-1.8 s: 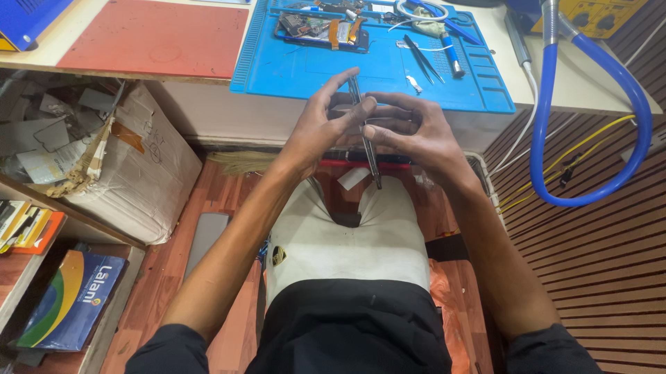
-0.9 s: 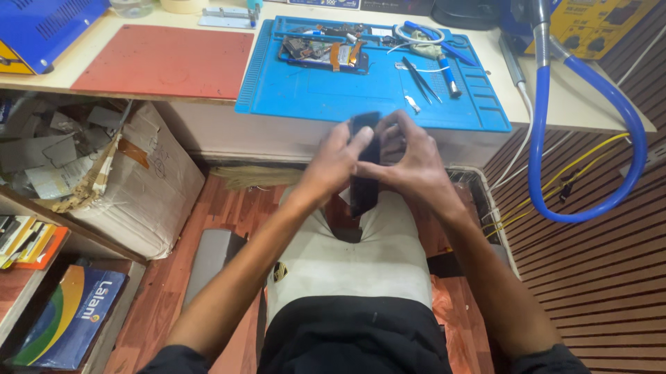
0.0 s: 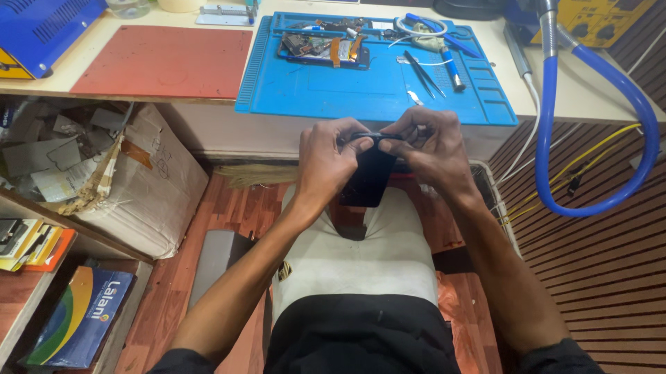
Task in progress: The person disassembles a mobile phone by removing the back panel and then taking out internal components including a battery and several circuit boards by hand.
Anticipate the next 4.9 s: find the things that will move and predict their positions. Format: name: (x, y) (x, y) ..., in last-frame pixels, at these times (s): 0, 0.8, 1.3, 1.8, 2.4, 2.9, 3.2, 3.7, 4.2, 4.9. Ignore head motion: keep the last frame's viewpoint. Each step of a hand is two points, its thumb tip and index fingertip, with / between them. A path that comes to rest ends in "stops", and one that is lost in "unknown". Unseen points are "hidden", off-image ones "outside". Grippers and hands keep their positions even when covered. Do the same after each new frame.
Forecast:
black phone screen and frame assembly: (368, 171) (355, 154) (357, 163) (368, 135) (377, 149) (378, 139) (377, 124) (367, 39) (352, 21) outside
left hand: (369, 137)/(368, 133) (343, 129)/(339, 116) (346, 156)/(345, 142) (339, 138)/(330, 133) (362, 146)/(367, 128) (361, 139)/(359, 122) (361, 126)/(360, 110) (353, 40)/(353, 19) (342, 15)/outside outside
right hand: (381, 145)/(385, 135) (364, 148)/(365, 133) (367, 156)/(361, 138) (382, 130)/(385, 108) (377, 136)/(382, 110) (382, 127)/(384, 95) (382, 115)/(385, 80) (384, 33)/(386, 0) (367, 16)/outside (428, 251)/(418, 230)

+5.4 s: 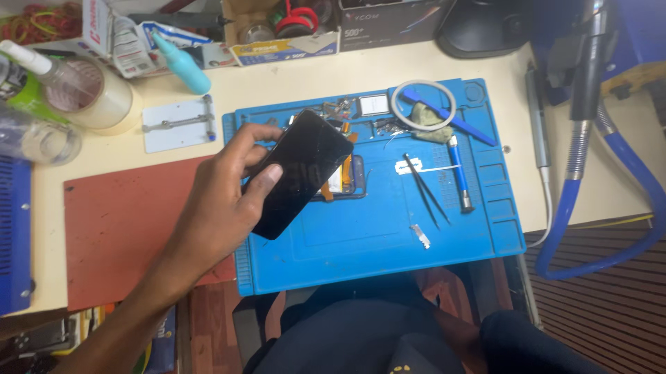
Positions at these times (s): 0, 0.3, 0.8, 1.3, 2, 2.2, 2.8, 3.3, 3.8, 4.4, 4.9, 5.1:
black phone screen and frame assembly: (298, 173) (292, 177) (286, 166) (279, 116) (312, 73) (305, 64) (295, 49) (304, 76) (311, 104) (309, 103) (306, 99) (304, 95)
left hand: (279, 166)/(281, 132) (275, 170)/(276, 136) (267, 155)/(274, 123) (257, 88)/(261, 65) (296, 61)/(291, 22) (285, 52)/(283, 20) (275, 37)/(274, 8) (281, 69)/(281, 20) (298, 95)/(301, 51) (298, 67)/(303, 35) (292, 68)/(298, 27) (289, 59)/(297, 32)
right hand: (421, 281)/(415, 267) (414, 271)/(411, 264) (432, 345)/(426, 340) outside/(324, 20) outside outside outside/(348, 2) outside/(351, 7) (336, 16)/(347, 54) (343, 12)/(351, 47) (333, 19)/(346, 47) (332, 15)/(345, 44)

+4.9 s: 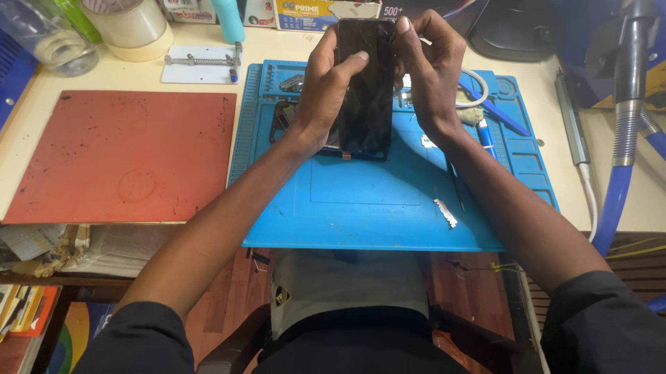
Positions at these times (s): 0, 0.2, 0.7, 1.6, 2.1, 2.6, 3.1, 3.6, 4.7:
black phone screen and frame assembly: (365, 87) (364, 85) (378, 99) (366, 112) (371, 110) (378, 111) (384, 129) (394, 135) (384, 136)
left hand: (362, 57)/(370, 31) (361, 51)/(369, 35) (375, 72)/(383, 49) (308, 22)/(371, 50) (363, 33)/(384, 55) (363, 37)/(383, 42) (381, 73)/(373, 78) (387, 82)/(381, 77) (376, 117)/(377, 103)
right hand: (402, 24)/(405, 50) (402, 20)/(404, 48) (413, 24)/(413, 23) (394, 44)/(384, 70) (398, 43)/(391, 71) (397, 44)/(383, 63) (384, 98)/(392, 90) (394, 100)/(390, 93) (409, 128)/(396, 115)

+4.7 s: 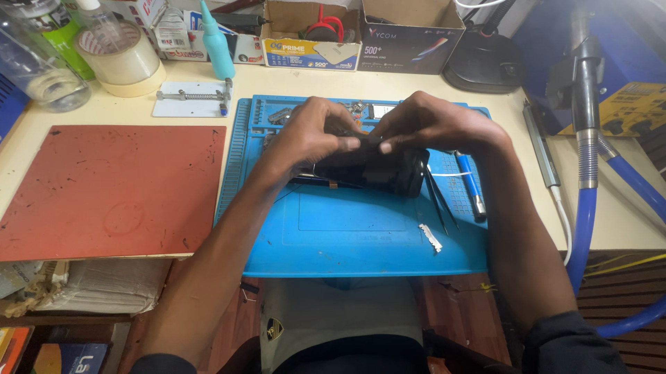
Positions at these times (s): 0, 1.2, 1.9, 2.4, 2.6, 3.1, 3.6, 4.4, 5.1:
black phone screen and frame assembly: (364, 164) (356, 174) (351, 177) (354, 163) (357, 164) (357, 163) (368, 156) (360, 148) (350, 131)
left hand: (356, 147)/(357, 134) (368, 155)/(363, 141) (373, 143)/(367, 129) (362, 127)/(362, 117) (363, 110)/(365, 120) (353, 103)/(357, 116) (362, 109)/(360, 115) (359, 110)/(350, 98) (341, 95)/(331, 87)
right hand: (386, 158)/(375, 145) (389, 142)/(377, 127) (381, 130)/(379, 128) (387, 128)/(381, 120) (387, 125)/(381, 122) (380, 117)/(380, 118) (377, 130)/(375, 126) (374, 147)/(373, 133) (380, 138)/(379, 129)

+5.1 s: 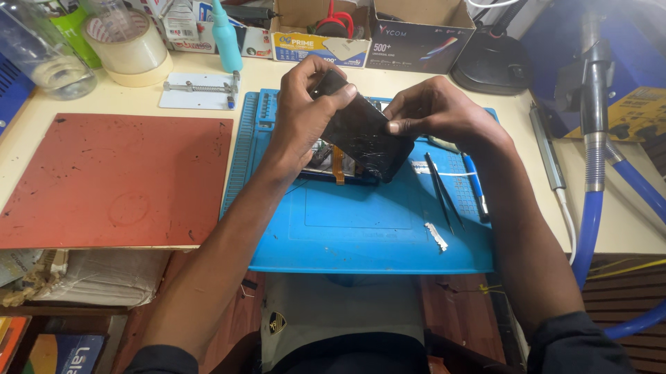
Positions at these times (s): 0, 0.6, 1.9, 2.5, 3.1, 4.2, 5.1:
black phone screen and frame assembly: (360, 127) (356, 114) (405, 146) (390, 153) (371, 151) (375, 157) (374, 138)
left hand: (352, 91)/(342, 82) (338, 74)/(329, 66) (388, 157)/(396, 143) (358, 114)/(382, 95) (352, 119)/(357, 93) (364, 110)/(369, 97) (369, 130)/(372, 64)
right hand: (390, 135)/(388, 126) (393, 119)/(382, 112) (406, 127)/(383, 102) (399, 158)/(376, 104) (373, 173)/(356, 97) (364, 148)/(360, 113) (368, 122)/(366, 86)

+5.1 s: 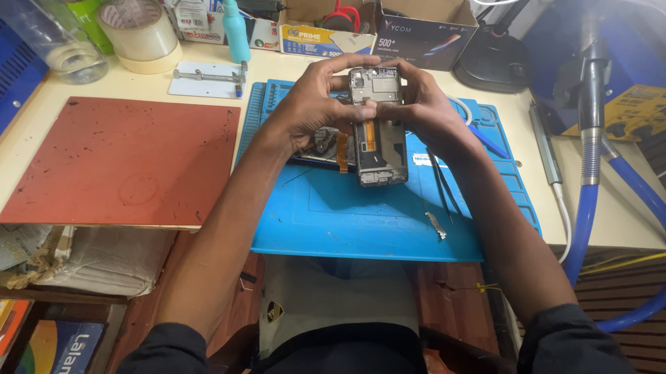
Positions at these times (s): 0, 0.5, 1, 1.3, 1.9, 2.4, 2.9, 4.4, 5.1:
black phone screen and frame assembly: (378, 127) (321, 83) (310, 101) (313, 114) (303, 117) (300, 142) (299, 139) (308, 104) (344, 133)
orange flex cable: (342, 152) (342, 152) (349, 152) (371, 155) (391, 155) (397, 168) (397, 168) (398, 157) (397, 137)
left hand: (374, 118)/(378, 56) (299, 58)/(299, 50) (306, 71)/(309, 67) (312, 88)/(328, 65) (307, 86)/(319, 58) (303, 117)/(313, 98) (306, 114)/(315, 96) (306, 76)/(303, 49) (331, 112)/(343, 83)
right hand: (373, 111)/(372, 77) (385, 98)/(370, 83) (359, 143)/(340, 131) (379, 142)/(363, 135) (378, 140)/(369, 132) (362, 164)/(355, 129) (362, 168)/(366, 133) (387, 127)/(388, 121) (399, 140)/(400, 120)

